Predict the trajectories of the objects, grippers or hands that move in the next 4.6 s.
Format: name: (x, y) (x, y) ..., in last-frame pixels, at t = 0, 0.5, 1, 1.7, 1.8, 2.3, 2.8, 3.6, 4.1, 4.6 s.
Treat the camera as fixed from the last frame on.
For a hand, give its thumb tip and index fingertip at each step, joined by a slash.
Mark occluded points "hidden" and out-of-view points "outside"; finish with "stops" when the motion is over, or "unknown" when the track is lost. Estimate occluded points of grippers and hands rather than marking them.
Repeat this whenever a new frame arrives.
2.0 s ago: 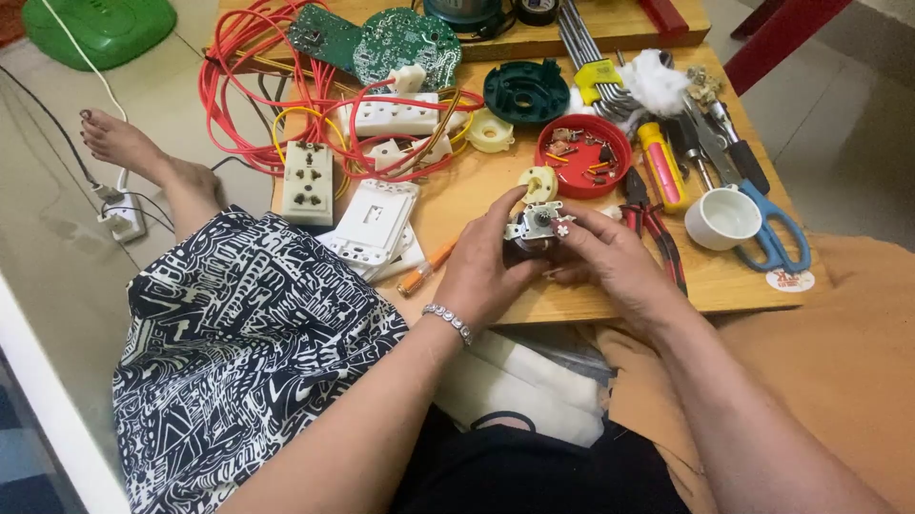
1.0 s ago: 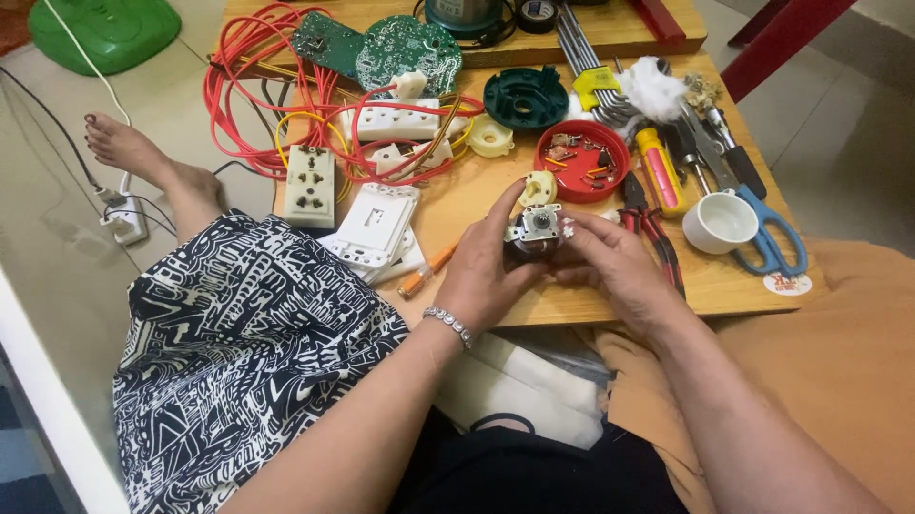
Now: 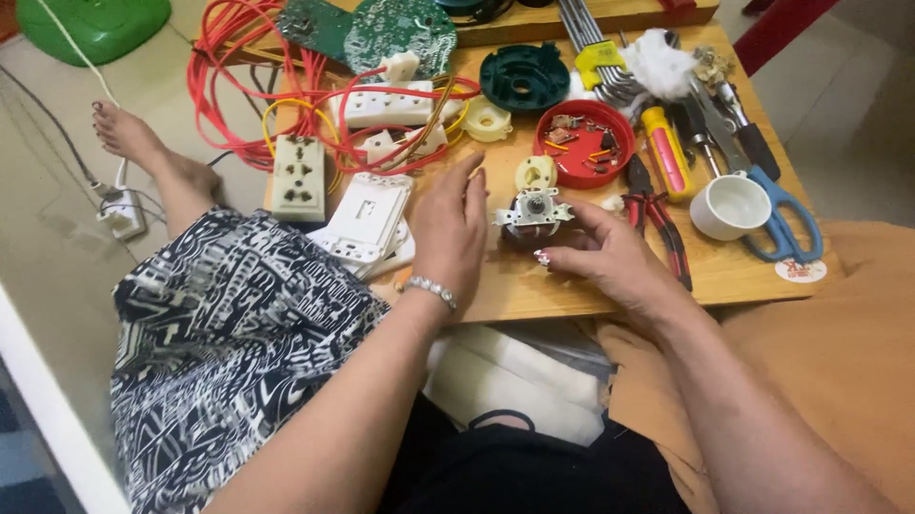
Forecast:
round cream plastic cap: (488, 120) (465, 107) (463, 164) (465, 174) stops
red lid holding small parts: (583, 143) (583, 143) (583, 143) (583, 143) (583, 143) (583, 143) (577, 149) (566, 178) (569, 179) (574, 180)
left hand: (476, 172)/(481, 154) (466, 163)/(465, 123) (457, 202)/(452, 185) (528, 259)/(518, 148) (525, 257)/(512, 149) (533, 253)/(514, 159) (507, 249)/(509, 156) (511, 252)/(504, 171) (513, 254)/(512, 172) (514, 250)/(513, 170)
right hand: (542, 263)/(555, 201) (534, 273)/(541, 206) (541, 264)/(555, 201) (552, 263)/(557, 198) (562, 250)/(561, 185) (573, 240)/(575, 184) (580, 219)/(602, 179) (595, 202)/(596, 192) (612, 190)/(591, 180) (625, 201)/(593, 193)

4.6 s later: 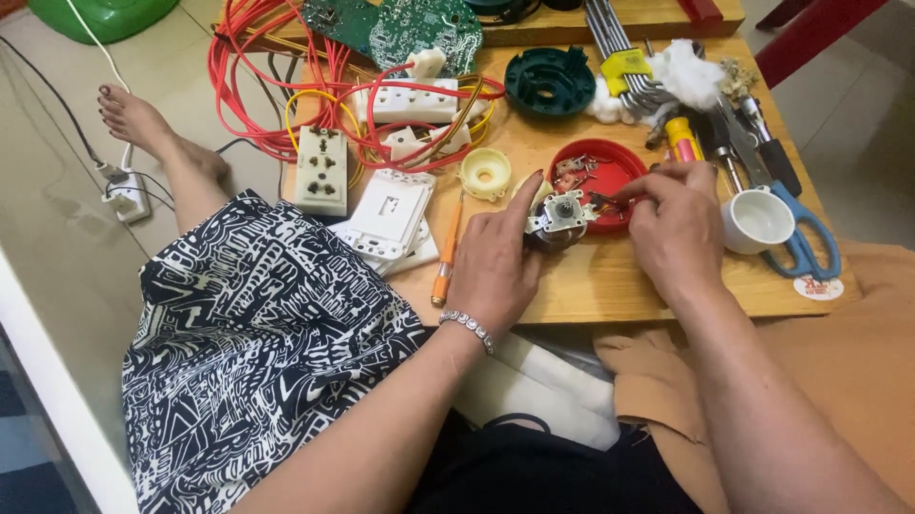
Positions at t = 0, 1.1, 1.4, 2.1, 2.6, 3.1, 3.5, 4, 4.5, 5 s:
right hand: (650, 205)/(617, 196) (656, 204)/(632, 191) (612, 206)/(618, 200) (609, 208)/(611, 206) (624, 208)/(617, 194) (610, 206)/(612, 203) (585, 192)/(599, 191) (632, 193)/(631, 194) (606, 207)/(611, 201) (621, 181)/(606, 156)

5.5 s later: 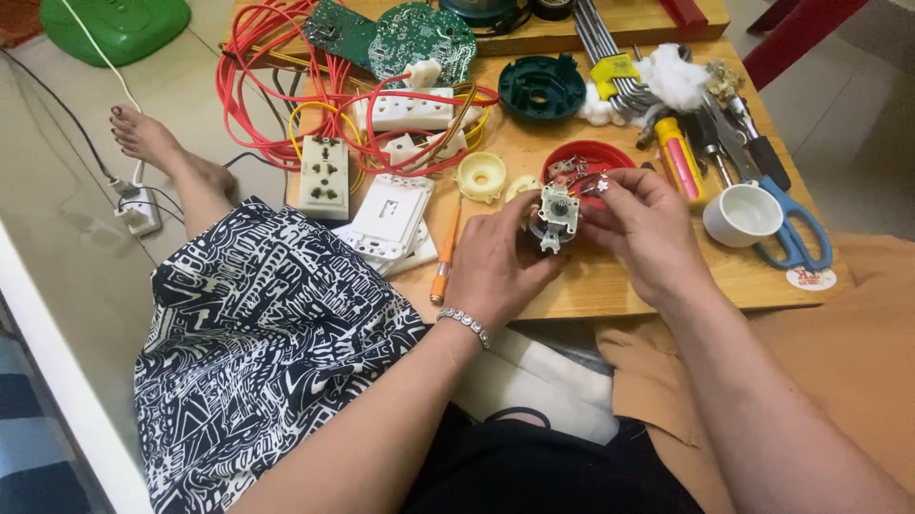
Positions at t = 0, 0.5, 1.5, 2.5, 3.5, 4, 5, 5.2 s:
left hand: (569, 262)/(537, 193) (555, 261)/(533, 178) (558, 262)/(528, 181) (563, 256)/(525, 178) (559, 258)/(531, 178) stops
right hand: (602, 184)/(605, 176) (607, 204)/(613, 192) (581, 236)/(583, 223) (592, 236)/(590, 225) (581, 233)/(590, 223) (585, 220)/(586, 214) (587, 210)/(590, 202) (594, 215)/(592, 214)

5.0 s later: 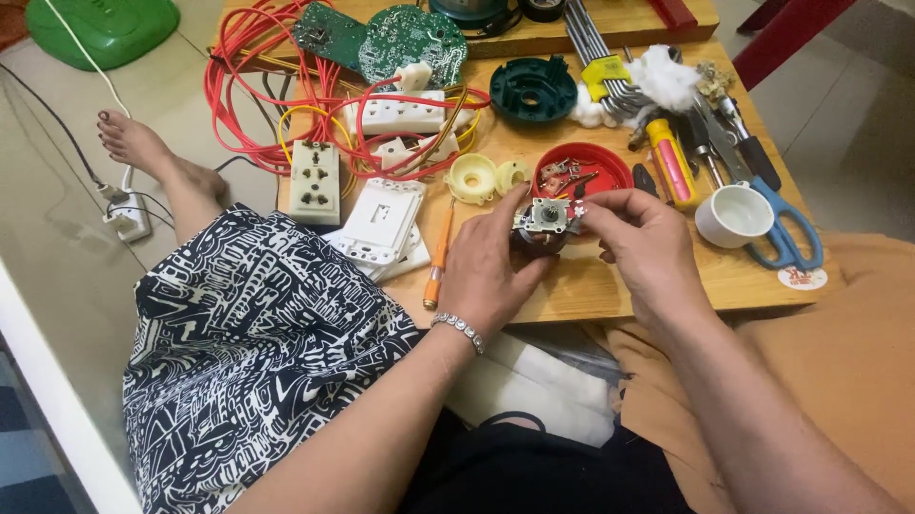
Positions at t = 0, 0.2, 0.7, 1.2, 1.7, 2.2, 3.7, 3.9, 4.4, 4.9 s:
left hand: (550, 264)/(525, 183) (549, 263)/(525, 183) (552, 260)/(524, 179) (552, 257)/(523, 172) (559, 257)/(525, 178) (551, 258)/(525, 184) (541, 264)/(532, 197) (540, 264)/(536, 195) (553, 267)/(532, 178) (513, 266)/(507, 204)
right hand: (579, 211)/(583, 203) (586, 216)/(584, 215) (585, 207)/(594, 206) (602, 228)/(589, 212) (572, 267)/(569, 204) (569, 261)/(567, 208) (568, 212)/(560, 222) (568, 214)/(559, 226) (573, 213)/(568, 225) (574, 215)/(567, 224)

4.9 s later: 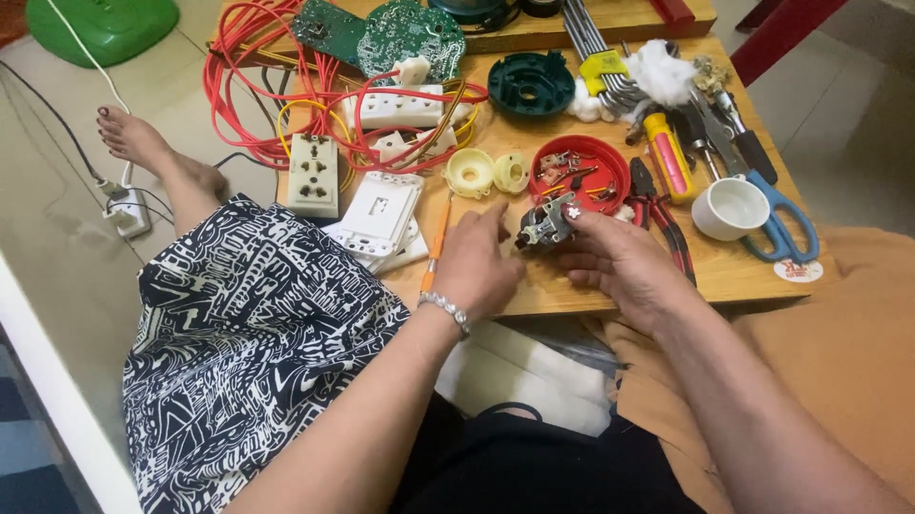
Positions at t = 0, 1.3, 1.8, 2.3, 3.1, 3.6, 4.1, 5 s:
small electric motor: (548, 223) (532, 230) (516, 216) (494, 211) (444, 182) (464, 206) (495, 212) (490, 212)
orange tester screwdriver: (436, 248) (436, 248) (436, 248) (436, 248) (482, 251) (510, 252) (541, 256) (526, 255)
left hand: (509, 265)/(503, 202) (514, 172)/(524, 202) (496, 170)/(503, 187) (468, 176)/(487, 190) (409, 143)/(426, 158) (431, 165)/(445, 181) (480, 163)/(484, 178) (467, 166)/(465, 180)
right hand: (569, 213)/(564, 222) (528, 271)/(545, 201) (562, 230)/(572, 198) (563, 242)/(565, 232) (467, 281)/(467, 269) (502, 267)/(507, 245) (545, 270)/(546, 254) (529, 280)/(524, 254)

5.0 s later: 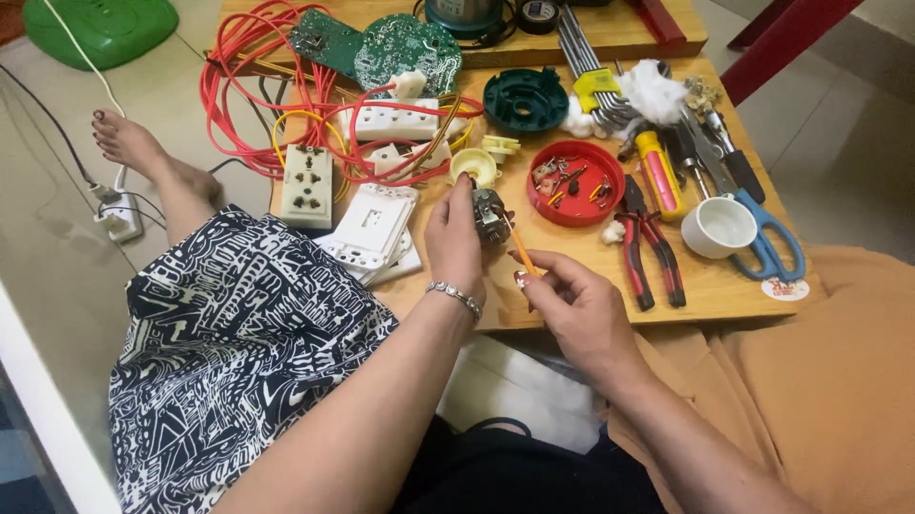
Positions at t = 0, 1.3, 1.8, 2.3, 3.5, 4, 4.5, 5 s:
left hand: (467, 171)/(465, 185) (484, 175)/(479, 171) (480, 173)/(476, 171) (492, 177)/(481, 170) (481, 184)/(479, 177) stops
right hand: (528, 283)/(522, 257) (535, 273)/(522, 264) (532, 276)/(533, 261) (548, 256)/(525, 262) (529, 283)/(527, 269) (542, 269)/(516, 272) (539, 271)/(520, 275) (528, 280)/(523, 273)

